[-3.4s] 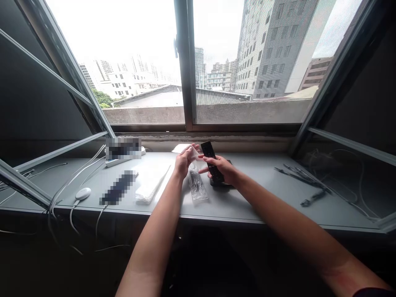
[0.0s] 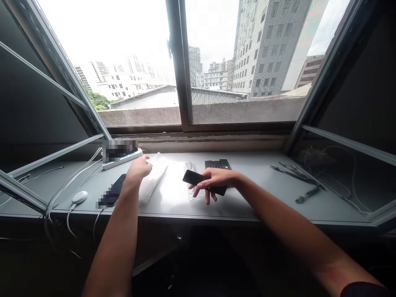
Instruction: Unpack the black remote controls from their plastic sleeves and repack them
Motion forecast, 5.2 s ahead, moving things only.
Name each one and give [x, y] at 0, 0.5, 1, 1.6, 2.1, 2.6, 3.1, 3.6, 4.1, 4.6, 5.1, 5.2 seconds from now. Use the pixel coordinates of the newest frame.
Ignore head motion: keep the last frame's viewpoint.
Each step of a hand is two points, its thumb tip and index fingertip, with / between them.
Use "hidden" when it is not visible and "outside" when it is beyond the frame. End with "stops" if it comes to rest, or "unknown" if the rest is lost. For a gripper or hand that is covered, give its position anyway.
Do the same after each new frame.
black remote control: [204, 182] [204, 182] [211, 162] [210, 159] [209, 157] [204, 156] [203, 163] [204, 155] [205, 156] [201, 160] [203, 159] [204, 158]
clear plastic sleeve: [149, 172] [150, 182] stops
left hand: [151, 167]/[149, 160] [164, 170]/[154, 166] [204, 147]/[207, 155] [188, 148]/[195, 154] [192, 150]/[198, 157] stops
right hand: [199, 189]/[192, 192] [198, 188]/[191, 191] [204, 150]/[203, 159] [210, 152]/[204, 155] [210, 152]/[203, 153] [203, 159]/[204, 155] [198, 164]/[200, 160] [202, 157]/[203, 157] [208, 151]/[199, 154] stops

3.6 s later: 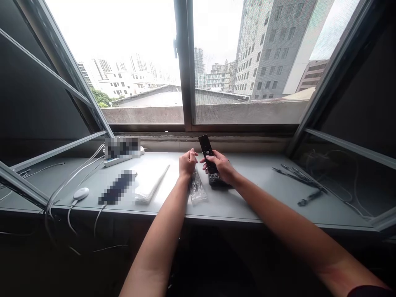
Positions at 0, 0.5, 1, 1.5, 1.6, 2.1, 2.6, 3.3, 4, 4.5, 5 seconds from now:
black remote control: [208, 154] [209, 155] [204, 160] [206, 158] [207, 158] [205, 164] [204, 163] [207, 161] [200, 163] [202, 168] [203, 173]
left hand: [193, 149]/[198, 157] [193, 150]/[198, 157] [193, 151]/[198, 158] [194, 150]/[198, 158] [194, 150]/[199, 158] [193, 151]/[198, 159] [193, 151]/[197, 159] [192, 150]/[198, 157] [189, 151]/[190, 152] [196, 160]/[198, 159] [200, 164]/[198, 161]
right hand: [206, 157]/[207, 156] [211, 151]/[203, 153] [211, 151]/[202, 153] [210, 153]/[202, 153] [210, 152]/[203, 153] [206, 154]/[199, 157] [208, 154]/[199, 156] [204, 157]/[201, 157] [198, 171]/[195, 161] [199, 172]/[193, 167] [197, 182]/[194, 172]

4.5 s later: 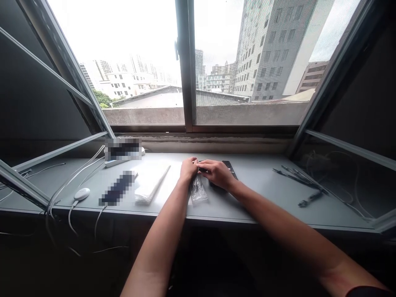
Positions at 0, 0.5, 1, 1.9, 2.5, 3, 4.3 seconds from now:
black remote control: [203, 169] [203, 174] [205, 174] [207, 174] [204, 179] stops
black remote control: [197, 185] [197, 185] [197, 185] [197, 185] [197, 185] [197, 185] [210, 171]
clear plastic sleeve: [198, 187] [198, 187] [198, 187] [198, 187] [198, 187] [198, 187] [211, 172]
left hand: [197, 161]/[198, 160] [201, 165]/[199, 162] [195, 163]/[197, 161] [200, 163]/[203, 162] [203, 164]/[204, 162] [196, 161]/[199, 159] [196, 149]/[200, 149]
right hand: [200, 172]/[194, 168] [198, 183]/[195, 173] [200, 182]/[200, 179] [203, 170]/[206, 164] [206, 166]/[212, 163] [197, 187]/[196, 176] [204, 165]/[201, 166]

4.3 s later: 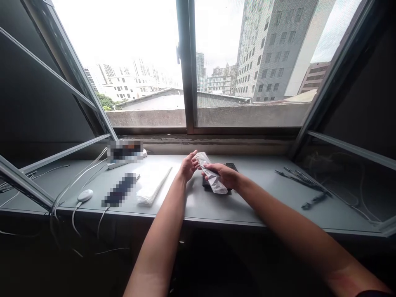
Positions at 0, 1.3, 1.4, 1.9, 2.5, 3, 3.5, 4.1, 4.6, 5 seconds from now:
clear plastic sleeve: [212, 174] [212, 174] [211, 174] [209, 171] [205, 166] [203, 164] [200, 161] [197, 157] [194, 158] [186, 154]
left hand: [197, 151]/[200, 151] [197, 150]/[205, 154] [199, 151]/[206, 154] [200, 151]/[207, 156] [199, 150]/[206, 155] [201, 151]/[207, 156] [201, 153]/[209, 157] [201, 154]/[209, 157] [200, 153]/[206, 156] [182, 149]/[186, 146]

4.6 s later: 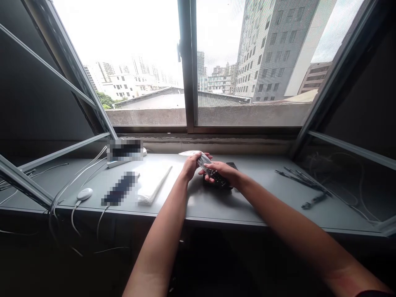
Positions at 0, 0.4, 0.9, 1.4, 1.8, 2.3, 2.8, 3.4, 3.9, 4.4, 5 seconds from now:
black remote control: [213, 172] [219, 168] [219, 167] [215, 176] [215, 186] [215, 188] [215, 173] [218, 169] [218, 169] [219, 168] [220, 172]
clear plastic sleeve: [195, 157] [186, 153] [191, 153] [196, 161] [190, 164] [192, 167] [195, 151] [194, 164] [202, 159] [195, 165] [195, 165]
left hand: [201, 152]/[207, 155] [183, 148]/[187, 146] [196, 149]/[203, 149] [198, 154]/[204, 155] [190, 152]/[195, 151] [184, 150]/[191, 149] [195, 155]/[193, 151] [199, 153]/[202, 152] [198, 150]/[206, 156] [198, 161]/[198, 153] [202, 161]/[203, 151]
right hand: [204, 165]/[203, 169] [208, 159]/[210, 165] [208, 156]/[205, 158] [199, 172]/[197, 176] [202, 187]/[195, 191] [203, 188]/[198, 195] [203, 163]/[200, 170] [210, 154]/[205, 165] [210, 155]/[203, 163] [211, 153]/[206, 160] [208, 157]/[204, 166]

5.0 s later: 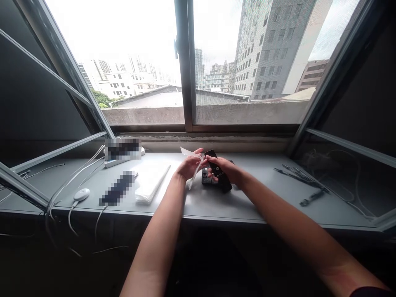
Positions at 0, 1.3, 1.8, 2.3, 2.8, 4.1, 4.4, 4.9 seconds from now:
black remote control: [218, 171] [216, 169] [216, 173] [215, 162] [214, 157] [205, 161] [207, 156] [201, 160]
clear plastic sleeve: [193, 163] [154, 181] stops
left hand: [201, 160]/[201, 150] [162, 168]/[159, 158] [188, 155]/[186, 153] [202, 145]/[204, 145] [198, 150]/[200, 148] [202, 155]/[204, 153] [201, 153]/[205, 154] [200, 150]/[202, 150]
right hand: [206, 156]/[203, 165] [206, 158]/[202, 162] [202, 164]/[202, 166] [212, 152]/[206, 157] [214, 151]/[210, 153] [206, 160]/[207, 156] stops

